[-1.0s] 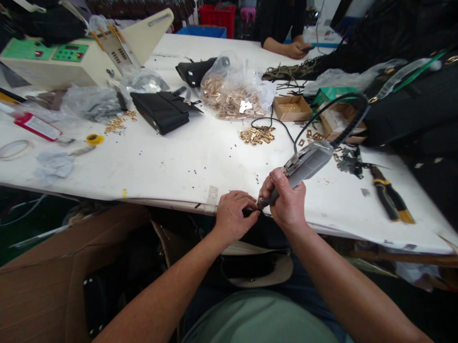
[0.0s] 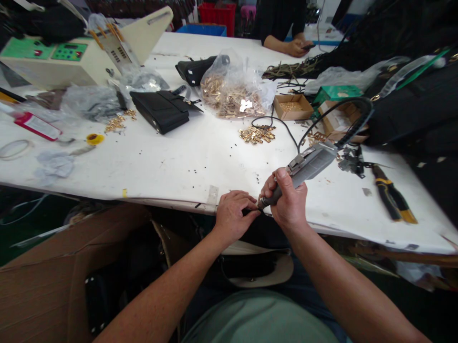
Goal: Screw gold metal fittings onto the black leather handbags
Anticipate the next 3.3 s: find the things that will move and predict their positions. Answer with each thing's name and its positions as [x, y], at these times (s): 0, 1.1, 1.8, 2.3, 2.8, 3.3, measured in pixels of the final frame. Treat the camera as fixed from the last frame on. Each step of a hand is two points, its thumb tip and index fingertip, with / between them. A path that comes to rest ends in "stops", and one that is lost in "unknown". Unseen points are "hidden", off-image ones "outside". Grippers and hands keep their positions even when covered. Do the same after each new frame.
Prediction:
grey electric screwdriver: [301, 171] [306, 170] [307, 168] [305, 168] [299, 171] [271, 175]
right hand: [278, 169]/[277, 181] [284, 166]/[282, 179] [286, 164]/[285, 176] [283, 166]/[282, 179] [273, 172]/[274, 184] [250, 185]/[259, 194]

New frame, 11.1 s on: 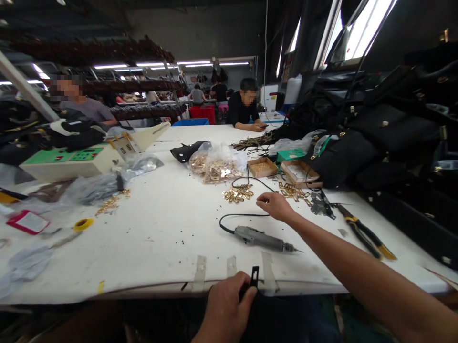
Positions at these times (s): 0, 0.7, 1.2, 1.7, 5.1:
black leather handbag: [276, 322] [256, 304] [260, 324] outside outside
gold metal fitting: hidden [254, 195] [256, 227] [249, 257] [246, 273]
left hand: [251, 290]/[249, 295] [244, 271]/[245, 272] [247, 271]/[248, 270] [248, 269]/[249, 273] [253, 281]/[254, 270]
right hand: [258, 203]/[257, 203] [254, 195]/[252, 195] [264, 233]/[261, 234] [256, 265]/[254, 254] [250, 268]/[250, 271]

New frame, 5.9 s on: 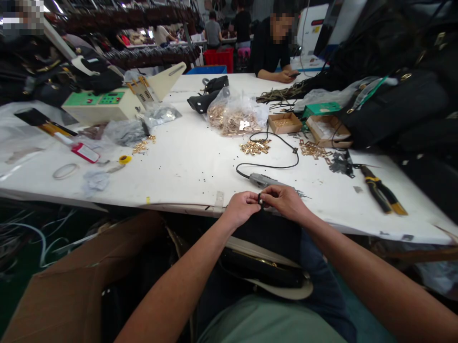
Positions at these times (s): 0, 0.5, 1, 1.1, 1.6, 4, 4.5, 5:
black leather handbag: [263, 250] [264, 249] [264, 249] [264, 249] [264, 250] [233, 220] [247, 232] [266, 248]
left hand: [259, 208]/[263, 202] [259, 209]/[264, 202] [261, 201]/[263, 203] [263, 202]/[263, 202] [260, 208]/[264, 202] [266, 215]/[262, 214] unknown

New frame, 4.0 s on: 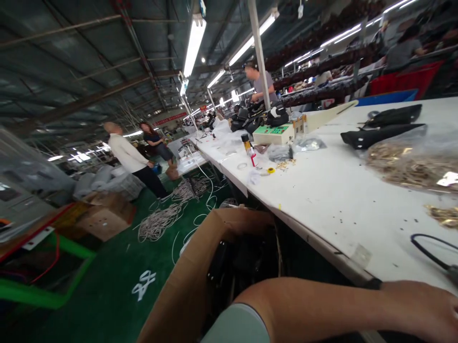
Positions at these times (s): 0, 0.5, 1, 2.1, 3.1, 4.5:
black leather handbag: [372, 291] [407, 332] outside outside outside outside

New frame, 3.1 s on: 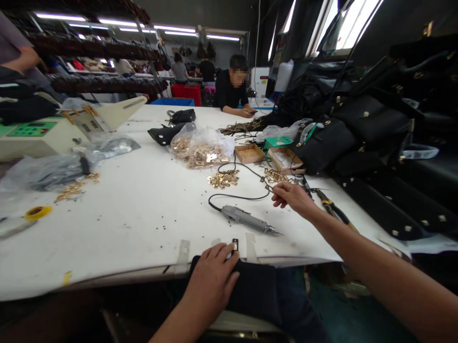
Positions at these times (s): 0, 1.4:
black leather handbag: [243, 297] [242, 312]
gold metal backing plate: [271, 189] [237, 246]
right hand: [273, 188]/[273, 193] [237, 239]/[233, 240]

